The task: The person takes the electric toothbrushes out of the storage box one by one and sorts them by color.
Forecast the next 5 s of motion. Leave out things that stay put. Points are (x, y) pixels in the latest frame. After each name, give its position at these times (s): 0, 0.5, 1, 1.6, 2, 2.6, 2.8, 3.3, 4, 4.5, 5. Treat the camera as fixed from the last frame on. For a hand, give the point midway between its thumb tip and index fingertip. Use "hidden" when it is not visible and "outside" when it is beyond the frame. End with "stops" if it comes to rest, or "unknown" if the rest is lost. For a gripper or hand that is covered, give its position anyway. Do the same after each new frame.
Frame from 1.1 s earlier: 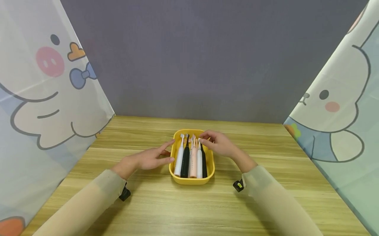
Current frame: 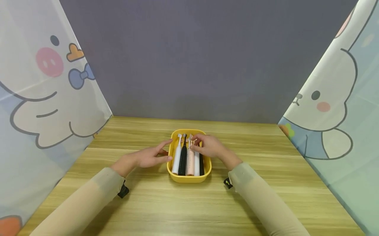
right hand: (190, 146) (188, 148) (186, 149) (185, 148) (186, 146) (188, 144) (189, 143) (190, 141) (187, 144) (187, 148) (187, 153)

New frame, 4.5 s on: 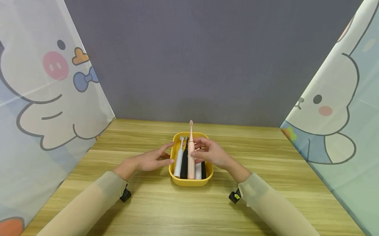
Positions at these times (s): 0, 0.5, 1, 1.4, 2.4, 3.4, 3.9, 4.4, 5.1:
pink electric toothbrush: (191, 153) (192, 153) (193, 152) (198, 147) (218, 134) (226, 131) (226, 133) (226, 132) (223, 128)
right hand: (190, 150) (190, 156) (191, 157) (195, 151) (217, 137) (225, 133) (225, 134) (225, 133) (223, 130)

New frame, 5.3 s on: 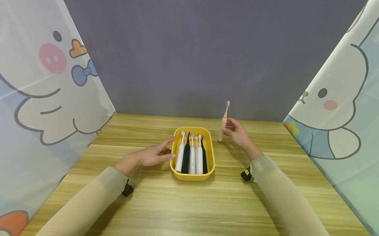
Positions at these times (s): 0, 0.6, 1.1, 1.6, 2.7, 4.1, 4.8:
right hand: (224, 124) (224, 122) (226, 121) (226, 120) (226, 119) (237, 120) (239, 122)

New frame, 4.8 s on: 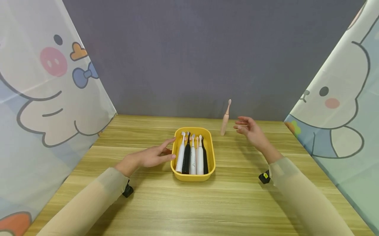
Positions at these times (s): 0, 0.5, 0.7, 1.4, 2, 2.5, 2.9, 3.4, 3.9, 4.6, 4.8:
right hand: (240, 122) (232, 127) (229, 129) (216, 135) (203, 135) (192, 135) (188, 134) (186, 139) (184, 143) stops

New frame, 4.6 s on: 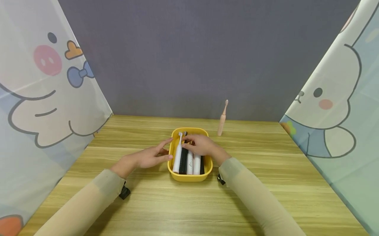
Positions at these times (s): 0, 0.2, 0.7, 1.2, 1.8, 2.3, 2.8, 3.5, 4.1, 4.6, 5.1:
black electric toothbrush: (184, 155) (184, 155) (184, 154) (183, 152) (183, 150) (184, 149) (184, 149) (183, 149) (189, 140) (206, 126) (222, 121)
right hand: (180, 144) (180, 143) (180, 141) (179, 139) (180, 138) (185, 136) (182, 143) (181, 149) (187, 140) (205, 125) (221, 120)

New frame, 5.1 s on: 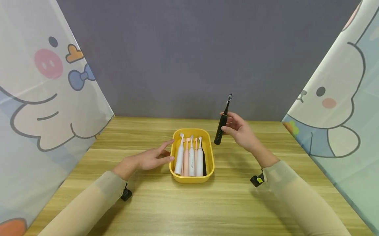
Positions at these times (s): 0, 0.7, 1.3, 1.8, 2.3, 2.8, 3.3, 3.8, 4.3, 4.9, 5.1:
black electric toothbrush: (223, 122) (239, 120) (249, 121) (249, 119) (248, 120) (245, 120) stops
right hand: (222, 121) (239, 119) (250, 119) (252, 117) (250, 118) (248, 119) stops

